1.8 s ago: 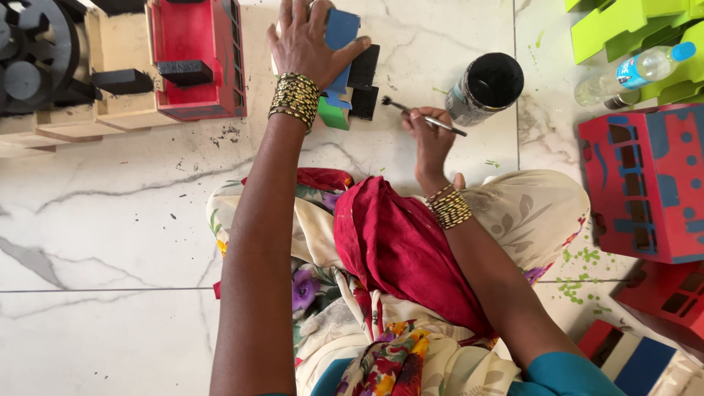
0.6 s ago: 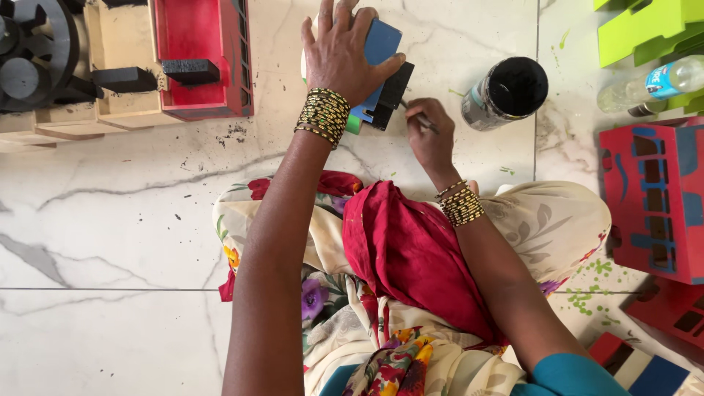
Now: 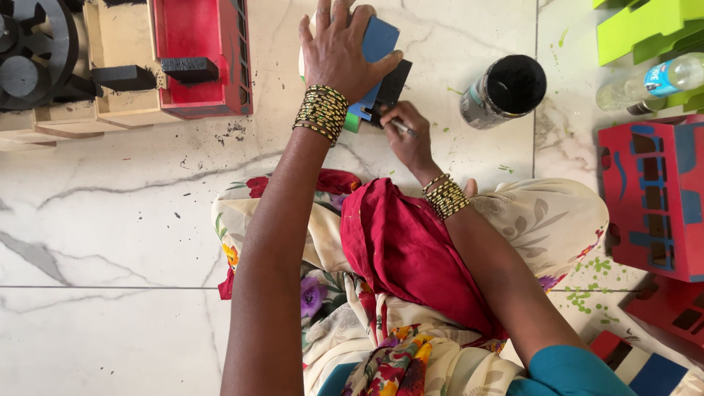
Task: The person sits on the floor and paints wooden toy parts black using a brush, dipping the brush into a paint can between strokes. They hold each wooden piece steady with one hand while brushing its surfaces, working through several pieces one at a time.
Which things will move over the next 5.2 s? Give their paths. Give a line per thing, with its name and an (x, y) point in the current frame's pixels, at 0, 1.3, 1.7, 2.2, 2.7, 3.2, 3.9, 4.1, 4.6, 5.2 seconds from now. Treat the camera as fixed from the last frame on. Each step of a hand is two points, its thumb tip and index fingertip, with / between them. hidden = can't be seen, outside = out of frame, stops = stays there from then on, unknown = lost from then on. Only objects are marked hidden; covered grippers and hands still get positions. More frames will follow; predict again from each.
green and blue wooden toy bus: (372, 66) (356, 91) (351, 99) (359, 103) (354, 99) (353, 101) (367, 93) stops
paintbrush: (396, 122) (498, 101) (471, 106) (577, 90) (576, 90) (525, 91) (503, 98) (468, 101) (437, 99) (435, 95)
left hand: (395, 56)/(366, 14) (276, 97)/(286, 88) (298, 120)/(286, 102) (290, 114)/(281, 99) (341, 155)/(282, 100) (334, 155)/(283, 100) (358, 149)/(297, 109) (359, 150)/(295, 115) stops
right hand: (387, 119)/(387, 120) (486, 97)/(496, 101) (463, 101)/(474, 99) (567, 85)/(582, 85) (557, 85)/(568, 85) (516, 91)/(521, 89) (496, 88)/(505, 92) (461, 91)/(464, 89) (431, 93)/(433, 89) (428, 90)/(429, 88)

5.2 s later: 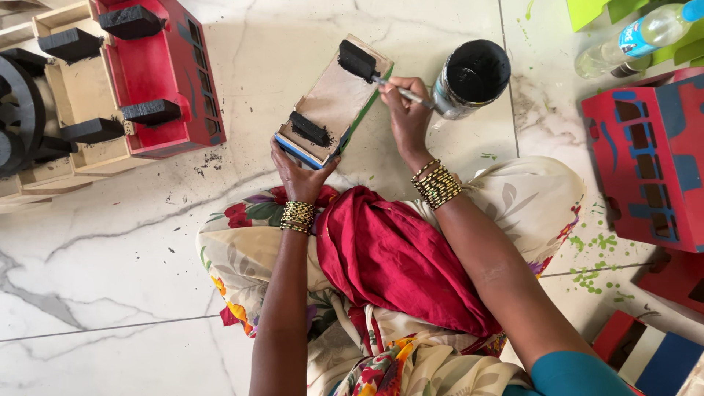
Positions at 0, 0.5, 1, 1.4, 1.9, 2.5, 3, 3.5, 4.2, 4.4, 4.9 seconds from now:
green and blue wooden toy bus: (334, 101) (335, 104) (328, 117) (327, 112) (308, 115) stops
paintbrush: (400, 90) (405, 91) (465, 86) (469, 90) (417, 119) (383, 143) (385, 143) (399, 126) (391, 140) (397, 137) (406, 135)
left hand: (338, 161)/(272, 135) (334, 162)/(270, 129) (290, 150)/(254, 138) (324, 139)/(301, 140) (298, 144)/(298, 142) (298, 144)/(301, 140) stops
right hand: (391, 87)/(393, 84) (396, 85)/(396, 83) (450, 79)/(455, 75) (454, 86)/(461, 79) (404, 115)/(410, 112) (367, 139)/(369, 136) (370, 139)/(375, 137) (381, 124)/(386, 123) (379, 135)/(382, 133) (382, 134)/(386, 132) (387, 132)/(392, 129)

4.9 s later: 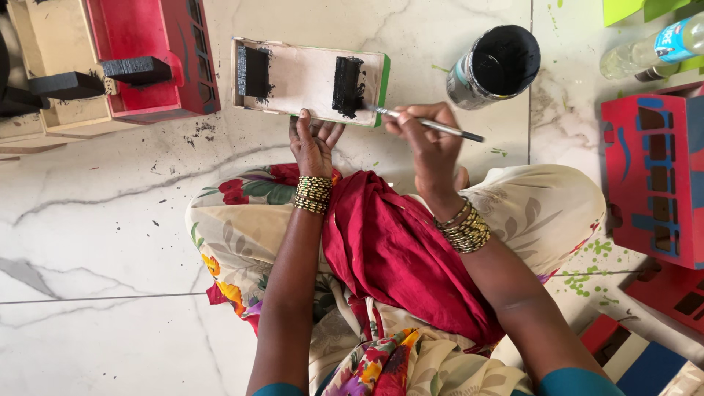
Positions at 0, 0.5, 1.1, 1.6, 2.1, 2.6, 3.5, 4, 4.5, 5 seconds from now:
green and blue wooden toy bus: (310, 81) (308, 80) (306, 81) (313, 95) (314, 96) (314, 97) (316, 96) (318, 96) (331, 88) (333, 89)
paintbrush: (422, 121) (418, 122) (414, 117) (420, 103) (412, 106) (409, 119) (414, 116) (408, 129) (398, 140) (420, 119)
left hand: (301, 115)/(304, 109) (300, 114)/(307, 109) (297, 118)/(305, 110) (304, 126)/(309, 120) (304, 128)/(309, 125) (302, 128)/(310, 123) (308, 128)/(306, 120) (312, 127)/(298, 121) (328, 121)/(301, 119) (333, 122)/(301, 119)
right hand: (403, 116)/(408, 113) (405, 116)/(410, 114) (399, 110)/(405, 109) (401, 98)/(408, 94) (394, 96)/(398, 94) (389, 111)/(395, 107) (399, 109)/(399, 115) (395, 120)/(395, 123) (392, 137)/(389, 141) (405, 111)/(405, 117)

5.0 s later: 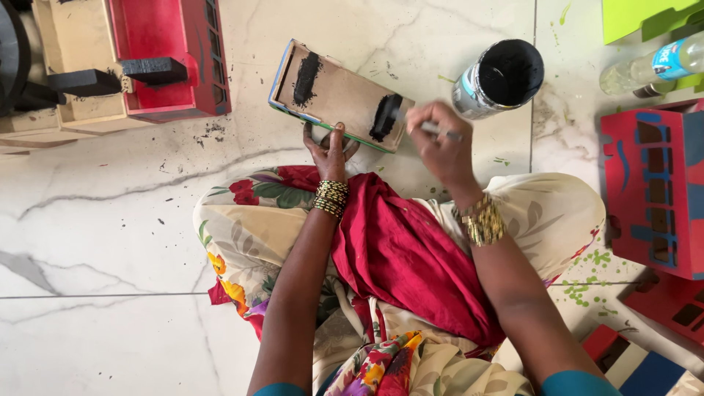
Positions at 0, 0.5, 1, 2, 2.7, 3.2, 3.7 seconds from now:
green and blue wooden toy bus: (341, 96) (342, 91) (339, 87) (321, 39) (303, 52) (303, 52) (245, 36)
paintbrush: (427, 126) (458, 108) (472, 103) (504, 96) (485, 94) (471, 96) (466, 98)
left hand: (339, 127)/(308, 124) (339, 124)/(309, 121) (309, 104)/(319, 107) (316, 82)/(311, 76) (272, 63)/(262, 59) (357, 112)/(272, 117) (292, 90)/(214, 91)
right hand: (412, 118)/(412, 123) (441, 106)/(446, 107) (458, 100)/(466, 98) (493, 89)/(505, 87) (475, 89)/(486, 87) (460, 90)/(469, 88) (452, 93)/(460, 91)

